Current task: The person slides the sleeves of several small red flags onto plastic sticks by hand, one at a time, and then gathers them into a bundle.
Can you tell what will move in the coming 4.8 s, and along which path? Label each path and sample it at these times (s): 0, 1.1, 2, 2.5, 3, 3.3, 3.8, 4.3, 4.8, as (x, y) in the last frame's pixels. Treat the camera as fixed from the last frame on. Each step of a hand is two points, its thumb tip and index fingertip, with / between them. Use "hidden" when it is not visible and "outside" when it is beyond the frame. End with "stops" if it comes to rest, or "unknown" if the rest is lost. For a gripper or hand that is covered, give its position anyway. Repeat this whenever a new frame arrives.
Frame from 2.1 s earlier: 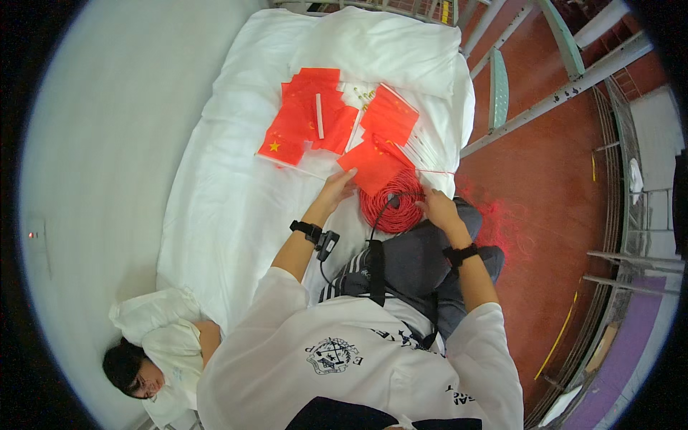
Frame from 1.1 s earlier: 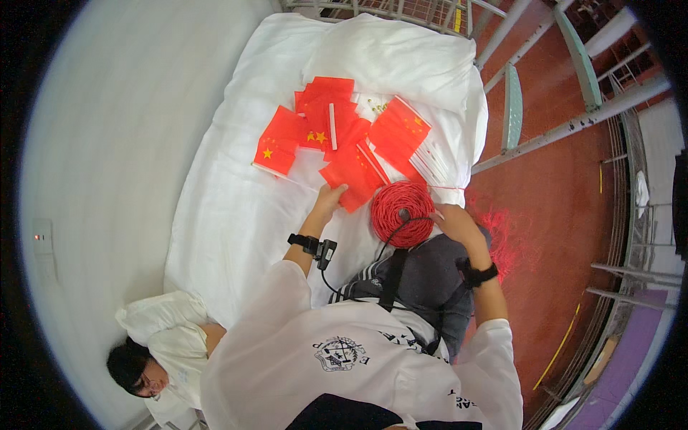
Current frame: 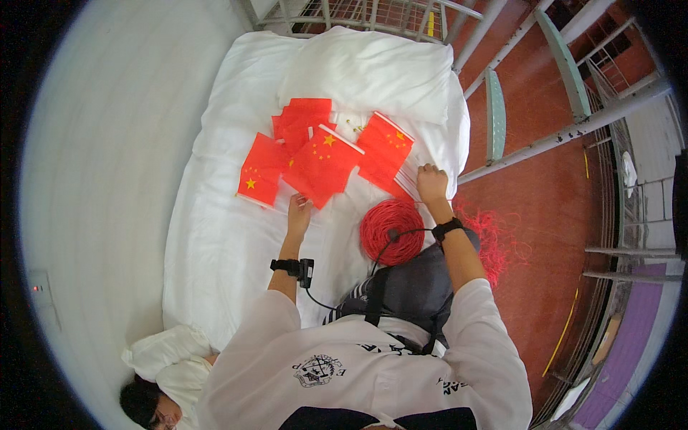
small red flag: (324, 164) (450, 261) (410, 292) (417, 291) (414, 289) (423, 297) (419, 298) (419, 296) (410, 291)
white plastic stick with gold tip: hidden (511, 185) (495, 187) (495, 185) (448, 165) (455, 196) (436, 233) (430, 257) (429, 255)
left hand: (309, 196)/(305, 190) (401, 194)/(398, 185) (419, 242)/(412, 232) (422, 246)/(414, 236) (426, 231)/(423, 223) (438, 242)/(432, 237) (433, 236)/(430, 235) (438, 227)/(429, 231) (435, 216)/(436, 219)
right hand: (421, 176)/(422, 174) (458, 228)/(458, 222) (450, 218)/(456, 214) (452, 219)/(457, 217) (436, 220)/(437, 213) (465, 148)/(498, 105) (444, 188)/(451, 146) (466, 182)/(466, 154) (463, 180)/(454, 162)

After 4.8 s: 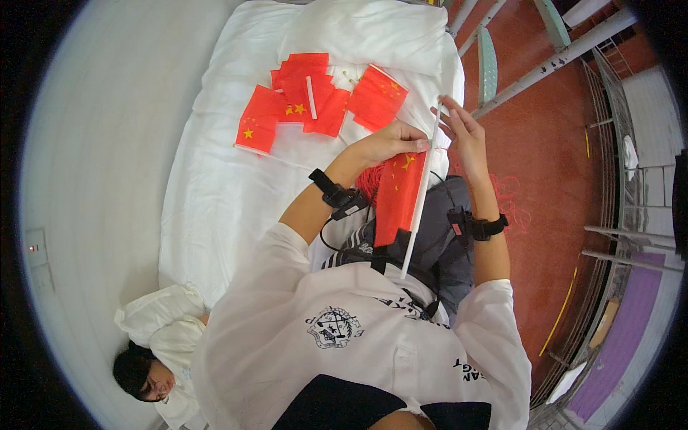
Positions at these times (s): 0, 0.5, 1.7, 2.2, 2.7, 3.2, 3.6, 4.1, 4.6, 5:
small red flag: (399, 193) (397, 154) (293, 71) (258, 126) (253, 130) (247, 156) stops
small red flag on a stick: hidden hidden hidden hidden hidden (278, 96) (349, 76) (428, 113) (383, 108) (270, 135)
white plastic stick with gold tip: (423, 187) (432, 171) (263, 91) (237, 168) hidden hidden hidden (253, 177) (253, 177) hidden
left hand: (427, 146)/(428, 152) (393, 101)/(401, 104) (278, 102)/(280, 96) (253, 170)/(254, 167) (253, 156)/(241, 156) (274, 93)/(268, 94) (337, 62)/(330, 53) (383, 96)/(371, 76) (342, 112)/(348, 111) (253, 155)/(252, 155)
right hand: (453, 111)/(445, 97) (423, 118)/(414, 115) (413, 129)/(414, 124) (401, 128)/(402, 125) (402, 130)/(404, 128) (409, 129)/(409, 125) (389, 131)/(394, 114) (432, 111)/(428, 103) (394, 114)/(390, 107) (349, 124)/(350, 121)

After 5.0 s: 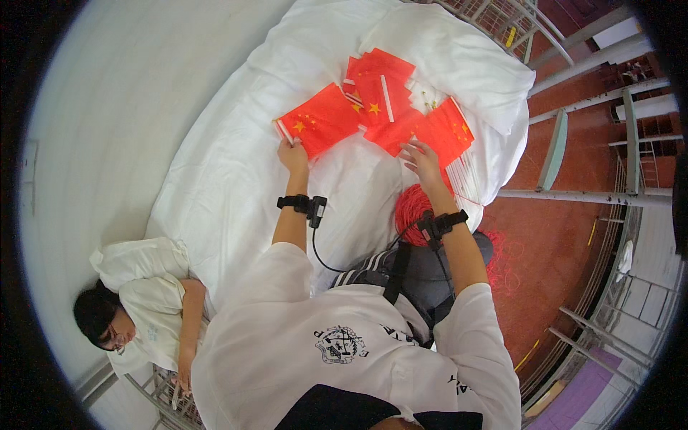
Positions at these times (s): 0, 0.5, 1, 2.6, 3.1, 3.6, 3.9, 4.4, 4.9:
small red flag on a stick: (320, 120) (338, 131) stops
small red flag: (393, 133) (397, 131) (451, 135) (503, 174) (489, 154) (453, 154) (442, 168) (453, 177) (448, 187)
white plastic stick with gold tip: hidden hidden hidden hidden hidden hidden hidden (467, 180) (521, 181)
left hand: (297, 134)/(295, 133) (373, 138)/(366, 134) (419, 145)/(422, 155) (450, 181)/(469, 169) (458, 175)/(463, 170) (439, 147)/(438, 144) (439, 153)/(435, 155) (442, 169)/(444, 161) (444, 171)/(446, 166)
right hand: (410, 148)/(411, 143) (404, 129)/(418, 108) (474, 149)/(469, 145) (498, 198)/(495, 188) (498, 185)/(493, 169) (462, 176)/(466, 178) (470, 186)/(476, 187) (469, 203)/(472, 198) (490, 177)/(489, 174)

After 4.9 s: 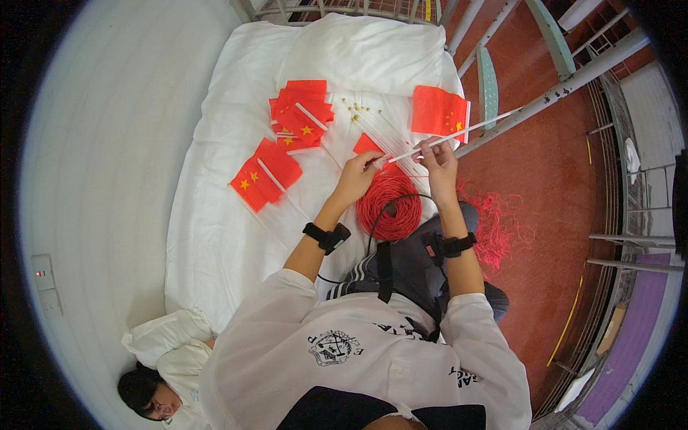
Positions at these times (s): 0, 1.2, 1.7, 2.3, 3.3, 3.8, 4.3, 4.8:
small red flag: (386, 174) (379, 171) (384, 176) (378, 174) (270, 159) (282, 166) stops
small red flag: (440, 112) (440, 112) (440, 112) (440, 112) (440, 111) (377, 113) (384, 141) (378, 138)
white plastic stick with gold tip: (456, 134) (426, 122) (425, 146) (371, 147) (310, 150) hidden hidden hidden
left hand: (380, 161)/(382, 156) (369, 163)/(373, 159) (375, 171)/(379, 167) (369, 146)/(371, 139) (296, 155)/(287, 148) (364, 150)/(367, 147) (351, 150)/(358, 144) (359, 164)/(363, 147)
right hand: (422, 146)/(421, 144) (395, 144)/(395, 141) (478, 117)/(484, 102) (392, 165)/(397, 148) (427, 146)/(433, 131) (391, 140)/(387, 127) (410, 149)/(406, 138) (402, 149)/(399, 140)

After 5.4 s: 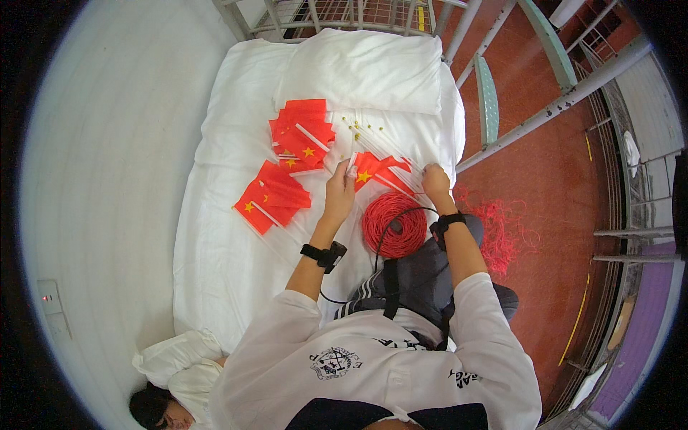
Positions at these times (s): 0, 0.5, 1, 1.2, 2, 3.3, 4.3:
small red flag: (372, 169) (380, 179) (393, 189) (394, 189) (396, 205) (310, 172) (284, 182)
white plastic stick with gold tip: (403, 156) (468, 157) (465, 160) (466, 162) (443, 166) (286, 200) hidden
left hand: (354, 170)/(352, 162) (362, 173)/(368, 177) (377, 179)/(381, 186) (378, 180)/(381, 186) (390, 190)/(392, 189) (284, 177)/(282, 171) (364, 160)/(358, 159)
right hand: (425, 171)/(426, 171) (433, 163)/(435, 159) (437, 163)/(436, 160) (437, 163)/(437, 160) (449, 161)/(482, 138) (418, 165)/(419, 159) (430, 163)/(433, 159)

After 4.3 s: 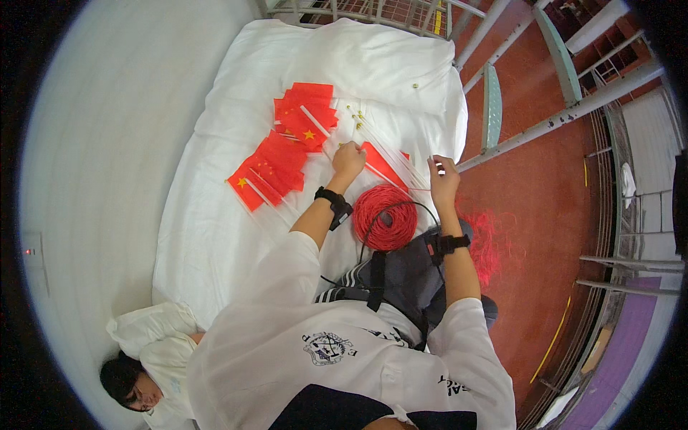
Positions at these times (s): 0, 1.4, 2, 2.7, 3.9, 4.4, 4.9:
small red flag: (381, 166) (414, 158) (412, 156) (418, 170) (395, 200) (404, 198) (410, 198)
white plastic stick with gold tip: (427, 134) (463, 170) (450, 186) (435, 174) hidden (470, 166) (445, 191)
left hand: (365, 150)/(359, 149) (367, 136)/(385, 129) (364, 137)/(379, 132) (407, 163)/(409, 158) (395, 178)/(396, 183) (404, 183)/(405, 185) (406, 188)/(401, 191)
right hand: (430, 162)/(434, 159) (420, 174)/(430, 158) (406, 173)/(397, 172) (396, 179)/(396, 176) unknown

